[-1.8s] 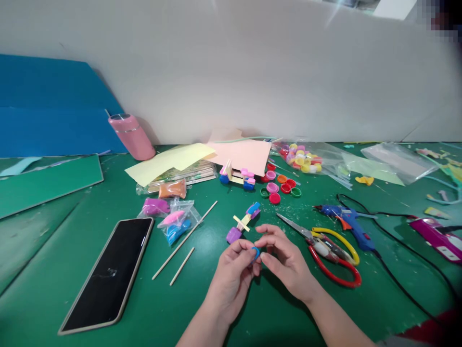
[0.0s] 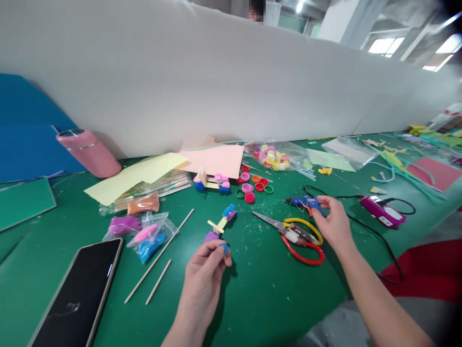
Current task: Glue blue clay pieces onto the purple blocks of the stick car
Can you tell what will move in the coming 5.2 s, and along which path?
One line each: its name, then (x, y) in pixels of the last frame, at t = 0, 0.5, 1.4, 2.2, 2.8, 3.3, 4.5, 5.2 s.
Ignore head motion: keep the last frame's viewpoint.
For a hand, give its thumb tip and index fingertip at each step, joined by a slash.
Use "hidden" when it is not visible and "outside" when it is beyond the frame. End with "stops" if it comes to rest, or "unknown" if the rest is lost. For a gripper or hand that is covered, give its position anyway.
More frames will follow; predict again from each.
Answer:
small blue clay piece: (225, 249) (201, 244) (210, 253) (222, 241) (222, 249) stops
blue hot glue gun: (311, 204) (317, 202) (282, 245) (282, 242) (266, 264) stops
left hand: (226, 246)/(225, 246) (201, 241)/(198, 243) (214, 251)/(212, 250) (220, 239)/(219, 242) (219, 249)/(221, 250) stops
right hand: (312, 208)/(316, 199) (316, 212)/(321, 211) (290, 266)/(287, 272) (284, 263)/(277, 263) (266, 289)/(270, 284) (263, 290)/(268, 280) (264, 292)/(266, 278) (264, 291)/(267, 271)

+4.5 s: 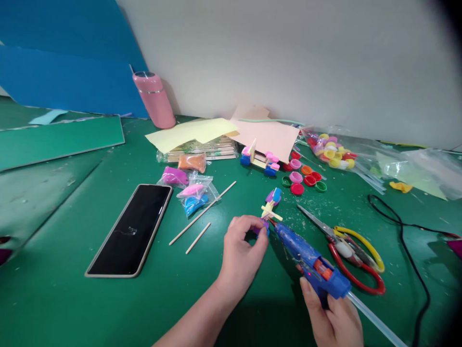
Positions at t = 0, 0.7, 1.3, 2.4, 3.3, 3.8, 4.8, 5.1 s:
small blue clay piece: (268, 230) (268, 231) (268, 230) (268, 231) (268, 231) (268, 231) (255, 223) (257, 224)
blue hot glue gun: (315, 266) (315, 265) (314, 264) (310, 262) (323, 263) (341, 243) (370, 212) (370, 212)
left hand: (263, 230)/(267, 233) (263, 230)/(268, 234) (263, 230)/(268, 233) (263, 230)/(267, 232) (263, 231)/(268, 234) (263, 229)/(267, 233) (256, 215)/(253, 222) (259, 215)/(255, 222)
right hand: (303, 290)/(303, 276) (301, 290)/(305, 270) (301, 289)/(304, 268) (303, 290)/(303, 265) (308, 282)/(310, 270) unknown

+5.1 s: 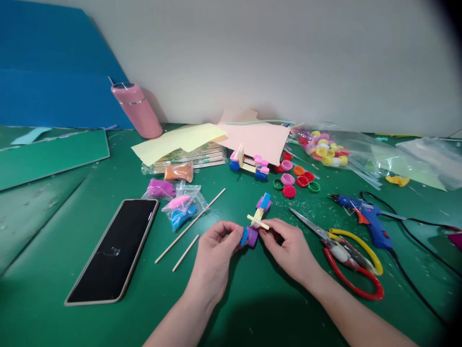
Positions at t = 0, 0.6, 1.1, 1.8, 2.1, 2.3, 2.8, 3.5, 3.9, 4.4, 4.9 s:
left hand: (245, 227)/(242, 235) (244, 232)/(241, 236) (249, 235)/(248, 236) (249, 230)/(246, 235) (249, 230)/(247, 232) (247, 232)/(248, 232) (246, 229)/(249, 231) (246, 229)/(251, 232) (246, 230)/(251, 233) (250, 242)/(249, 222) (247, 240)/(249, 216)
right hand: (263, 233)/(252, 227) (267, 237)/(266, 232) (262, 239)/(255, 228) (261, 239)/(254, 228) (261, 240)/(253, 228) (260, 240)/(252, 227) (258, 241)/(250, 229) stops

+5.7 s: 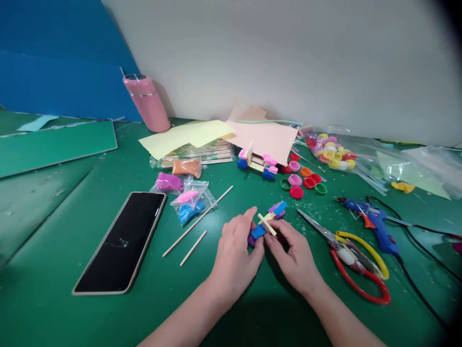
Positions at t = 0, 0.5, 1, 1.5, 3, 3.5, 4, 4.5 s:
stick car with purple blocks: (267, 223) (267, 222) (267, 221) (267, 223) (272, 228) (270, 226) (269, 226) (271, 232)
left hand: (257, 237)/(258, 211) (257, 236)/(260, 212) (258, 236)/(260, 213) (255, 236)/(258, 211) (259, 247)/(263, 229) (254, 240)/(259, 235) (256, 242)/(259, 234) (256, 244)/(263, 237)
right hand: (267, 236)/(260, 228) (268, 235)/(261, 229) (265, 232)/(263, 229) (266, 226)/(265, 228) (268, 245)/(262, 231) (269, 242)/(262, 232) (269, 242)/(262, 233) (273, 248)/(263, 238)

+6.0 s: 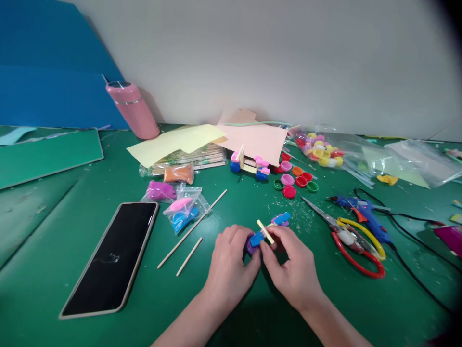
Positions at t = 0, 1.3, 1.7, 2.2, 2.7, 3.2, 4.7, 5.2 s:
small blue clay piece: (256, 239) (257, 245) (258, 244) (260, 243) (261, 244) (262, 242) (264, 246) (267, 248)
left hand: (256, 247)/(258, 242) (258, 249)/(260, 244) (258, 249)/(260, 244) (260, 249)/(260, 246) (255, 251)/(259, 248) (257, 250)/(259, 247) (258, 256)/(266, 242) (265, 260)/(268, 245)
right hand: (265, 244)/(262, 233) (265, 241)/(264, 242) (267, 240)/(265, 241) (269, 244)/(265, 236) (270, 251)/(263, 238) (270, 249)/(262, 239) (275, 248)/(266, 239) (277, 248)/(267, 239)

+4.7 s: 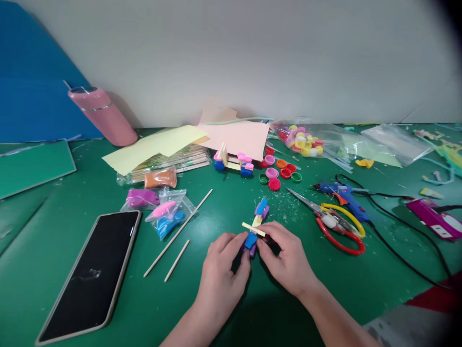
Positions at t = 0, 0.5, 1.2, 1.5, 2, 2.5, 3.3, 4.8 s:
small blue clay piece: (250, 241) (253, 242) (253, 243) (254, 243) (261, 244) (263, 245) (248, 241) (248, 242)
stick car with purple blocks: (255, 227) (257, 229) (257, 229) (257, 229) (260, 229) (261, 230) (262, 241) (259, 240)
left hand: (245, 251)/(252, 237) (252, 254)/(255, 240) (252, 252)/(256, 238) (253, 256)/(252, 237) (257, 257)/(256, 253) (262, 260)/(257, 249) (237, 250)/(246, 236) (239, 250)/(244, 245)
right hand: (261, 241)/(252, 233) (263, 241)/(252, 233) (262, 241)/(252, 235) (264, 240)/(255, 232) (270, 245)/(261, 236) (279, 243)/(267, 231) (265, 254)/(260, 223) (260, 246)/(252, 242)

